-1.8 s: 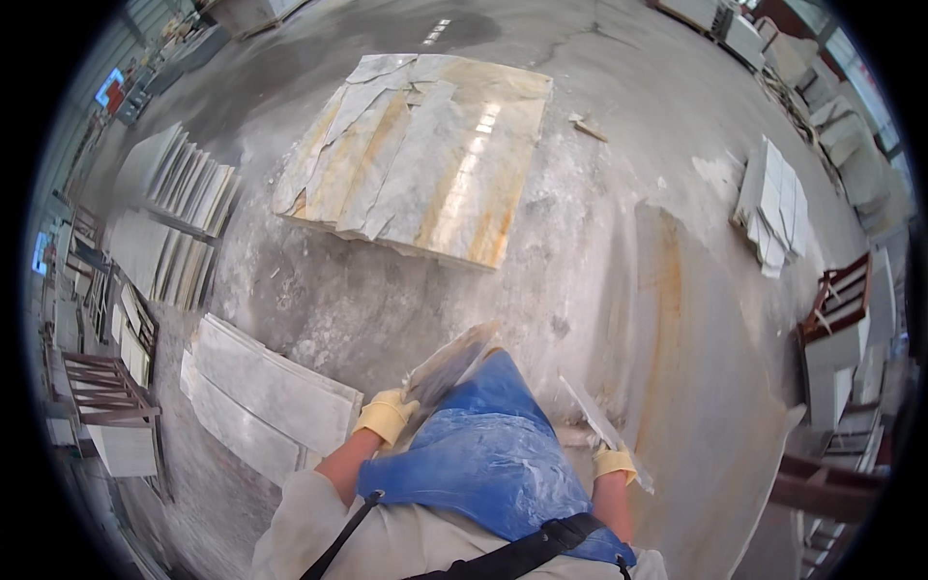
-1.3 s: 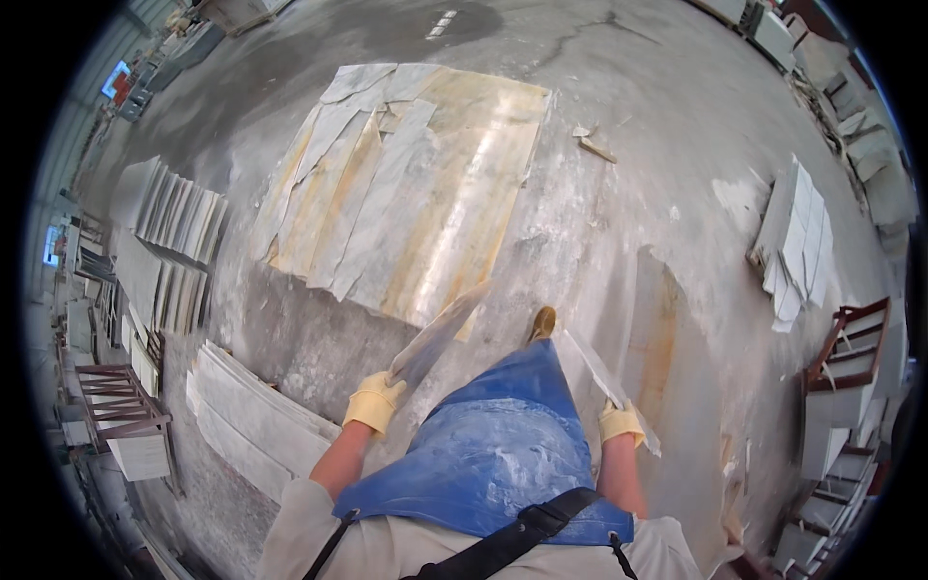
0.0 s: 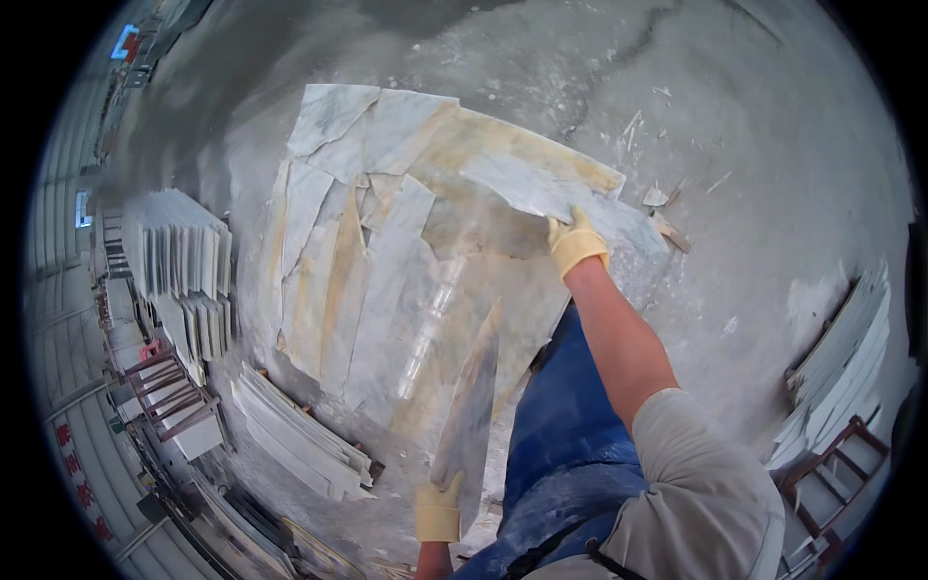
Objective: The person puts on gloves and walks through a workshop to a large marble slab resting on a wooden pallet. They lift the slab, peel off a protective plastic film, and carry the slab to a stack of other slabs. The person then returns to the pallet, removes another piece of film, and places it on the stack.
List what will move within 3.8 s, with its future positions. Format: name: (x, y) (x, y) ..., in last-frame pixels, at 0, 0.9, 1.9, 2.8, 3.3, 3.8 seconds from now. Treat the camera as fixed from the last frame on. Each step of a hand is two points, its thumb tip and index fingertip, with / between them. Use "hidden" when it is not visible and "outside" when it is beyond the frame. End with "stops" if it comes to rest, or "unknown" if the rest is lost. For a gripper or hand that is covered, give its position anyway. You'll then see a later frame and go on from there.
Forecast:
large triangular marble piece: (468, 416) (473, 379) (521, 376) (496, 400) (498, 389) (508, 336)
narrow marble piece with black writing: (563, 200) (517, 137) (490, 139) (507, 132) (500, 125) (521, 139)
left hand: (458, 476)/(444, 480) (472, 446)/(457, 438) (500, 445)/(497, 451) (488, 462)/(469, 449) (486, 444)/(478, 436) (485, 398)/(467, 379)
right hand: (562, 245)/(550, 215) (528, 210)/(511, 186) (533, 143)/(550, 129) (603, 174)/(618, 170) (602, 179)/(618, 163) (580, 288)/(571, 294)

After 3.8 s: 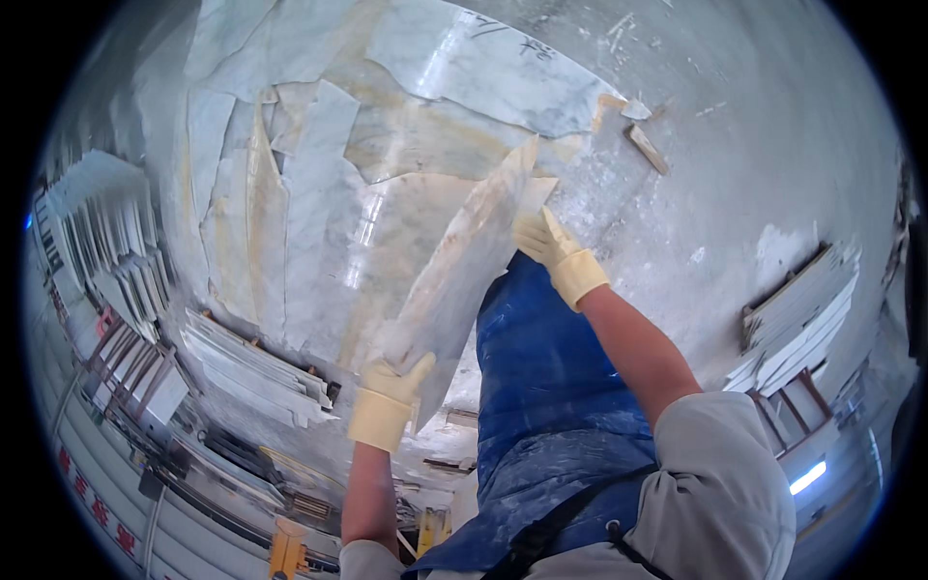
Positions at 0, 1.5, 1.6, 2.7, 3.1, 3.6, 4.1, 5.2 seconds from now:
large triangular marble piece: (457, 275) (484, 201) (479, 198) (504, 167) (503, 179) (496, 190) (496, 224) (527, 286)
left hand: (434, 363)/(412, 334) (354, 241)/(380, 221) (364, 251)/(386, 232) (435, 253)/(437, 259) (439, 258)/(442, 264) (459, 328)/(469, 337) (481, 290)/(487, 268) (485, 400)/(498, 387)
right hand: (545, 213)/(532, 214) (477, 286)/(436, 275) (479, 295)/(441, 283) (582, 71)/(589, 47) (585, 78)/(595, 63) (595, 81)/(608, 66) (628, 88)/(631, 77) (611, 230)/(625, 190)

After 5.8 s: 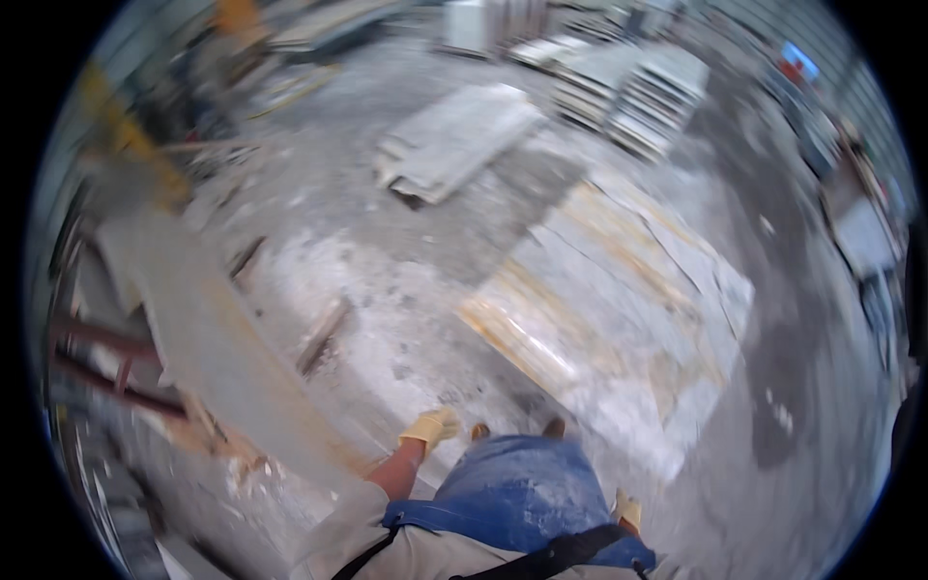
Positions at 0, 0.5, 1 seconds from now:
left hand: (447, 411)/(456, 417) (414, 461)/(410, 452) (365, 441)/(372, 443)
right hand: (614, 488)/(626, 491) (538, 385)/(555, 369) (515, 379)/(527, 367)

